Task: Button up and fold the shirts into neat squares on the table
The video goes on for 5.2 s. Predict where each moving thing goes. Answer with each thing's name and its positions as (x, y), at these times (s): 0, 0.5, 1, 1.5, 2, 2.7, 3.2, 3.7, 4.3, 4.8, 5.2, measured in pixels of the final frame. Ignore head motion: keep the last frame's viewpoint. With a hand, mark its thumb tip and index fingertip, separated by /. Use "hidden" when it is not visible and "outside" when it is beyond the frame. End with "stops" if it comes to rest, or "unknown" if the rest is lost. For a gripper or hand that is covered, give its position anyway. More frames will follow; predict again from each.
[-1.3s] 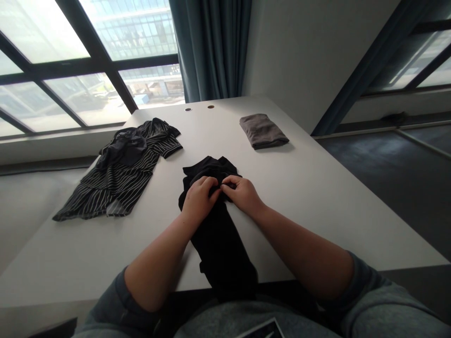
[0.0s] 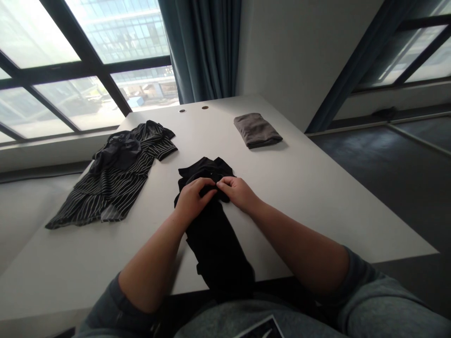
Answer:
left hand: (214, 190)/(214, 185) (211, 187)/(211, 185) (212, 189)/(211, 185) (213, 189)/(213, 188) (213, 189)/(209, 191) (216, 193)/(210, 192) (212, 193)/(203, 192) (213, 192)/(213, 191) (214, 193)/(213, 191) (217, 191)/(216, 189) (211, 184)/(213, 184)
right hand: (216, 183)/(219, 191) (216, 184)/(217, 189) (217, 185)/(218, 190) (217, 185)/(218, 189) (217, 185)/(214, 189) (218, 186)/(221, 190) (217, 186)/(217, 190) (216, 184)/(218, 189) (214, 185)/(218, 191) (218, 186)/(219, 187) (213, 185)/(213, 184)

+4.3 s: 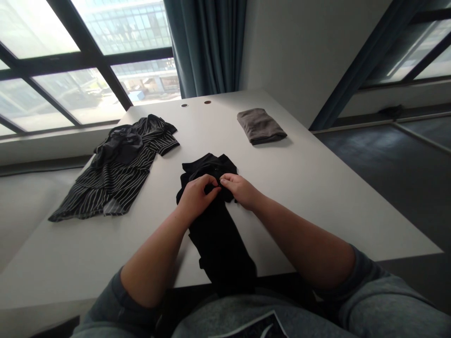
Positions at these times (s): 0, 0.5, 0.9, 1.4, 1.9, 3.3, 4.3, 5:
left hand: (217, 189)/(216, 187) (220, 186)/(219, 184) (214, 180)/(216, 180) (210, 186)/(210, 185) (204, 186)/(201, 188) (202, 185)/(207, 180) (213, 193)/(213, 186) (219, 194)/(215, 191)
right hand: (217, 181)/(221, 186) (221, 182)/(222, 183) (217, 180)/(216, 179) (218, 185)/(216, 182) (226, 181)/(222, 173) (228, 180)/(223, 181) (219, 188)/(214, 189) (222, 190)/(220, 192)

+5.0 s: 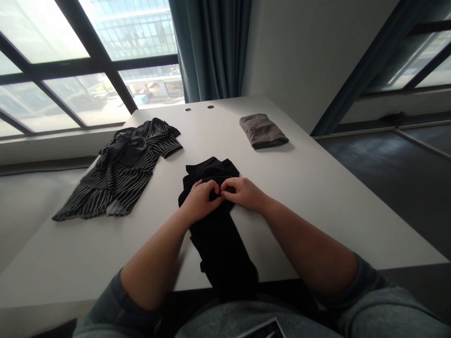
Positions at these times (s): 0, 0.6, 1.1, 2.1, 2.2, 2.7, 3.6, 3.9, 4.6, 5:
left hand: (221, 198)/(217, 195) (222, 195)/(223, 192) (219, 191)/(220, 191) (210, 190)/(212, 182) (208, 190)/(212, 177) (199, 184)/(205, 177) (186, 177)/(190, 175) (187, 175)/(189, 172) (186, 178)/(190, 176) (217, 191)/(216, 192)
right hand: (224, 193)/(222, 196) (223, 193)/(225, 196) (222, 193)/(223, 184) (233, 174)/(229, 175) (235, 169)/(233, 172) (235, 175)/(230, 170) (233, 182)/(230, 180) (231, 188)/(224, 184) (229, 192)/(224, 190) (225, 195)/(220, 191)

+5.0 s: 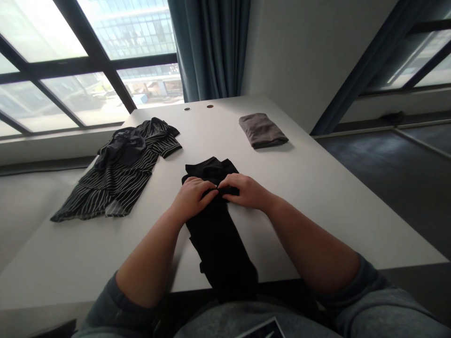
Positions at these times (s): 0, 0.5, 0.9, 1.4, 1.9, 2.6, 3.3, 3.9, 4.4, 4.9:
black polo shirt: (216, 230) (217, 231) (216, 228) (216, 229) (215, 228) (214, 225) (264, 173) (235, 204) (224, 216) (211, 214)
left hand: (216, 192)/(216, 192) (211, 192)/(211, 190) (197, 183)/(205, 176) (198, 180)/(195, 172) (195, 173)/(190, 165) (186, 160)/(192, 157) unknown
right hand: (224, 196)/(220, 192) (235, 186)/(230, 186) (244, 176)/(242, 173) (234, 188)/(230, 179) (237, 172)/(239, 160) (250, 155)/(249, 133) unknown

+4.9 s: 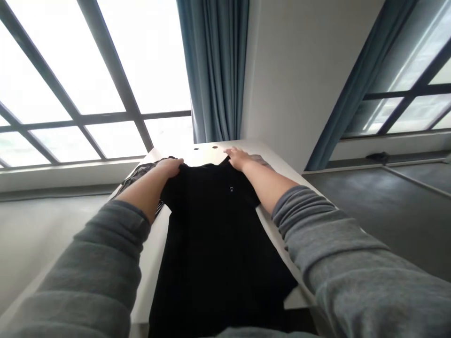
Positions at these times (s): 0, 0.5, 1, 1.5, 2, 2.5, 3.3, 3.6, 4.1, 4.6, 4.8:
folded gray garment: (259, 160) (259, 160) (259, 160) (259, 160) (259, 160) (259, 160) (259, 160) (259, 160) (257, 167) (266, 165) (268, 164)
left hand: (180, 171)/(183, 165) (199, 185)/(197, 186) (205, 182)/(204, 179) (202, 175)/(202, 171) (212, 183)/(210, 177) (174, 195)/(174, 188) (180, 205)/(182, 197) (190, 218)/(190, 206) stops
right hand: (229, 161)/(224, 153) (228, 195)/(226, 187) (224, 175)/(222, 171) (224, 175)/(224, 171) (219, 182)/(219, 175) (252, 194)/(249, 187) (263, 199)/(260, 192) (258, 203)/(256, 195) (250, 175)/(250, 169) (254, 172)/(252, 166) (255, 169)/(254, 165)

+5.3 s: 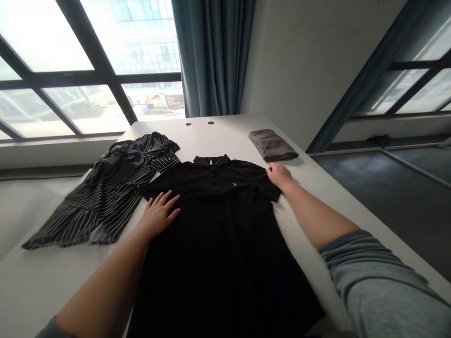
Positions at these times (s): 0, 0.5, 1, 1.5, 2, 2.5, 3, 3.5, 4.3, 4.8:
black polo shirt: (215, 233) (217, 234) (217, 233) (216, 231) (216, 229) (220, 235) (220, 238) (220, 246) (221, 252) (218, 246)
left hand: (179, 209)/(179, 195) (175, 180)/(173, 173) (173, 166)/(170, 163) (190, 176)/(191, 168) (188, 172)/(184, 164) outside/(200, 302) outside/(166, 311) outside/(137, 326) outside outside
right hand: (269, 169)/(268, 170) (246, 176)/(250, 167) (249, 177)/(251, 169) (251, 177)/(251, 168) (255, 173)/(255, 166) (309, 330)/(290, 303) (334, 311)/(324, 314) outside/(299, 332) outside outside

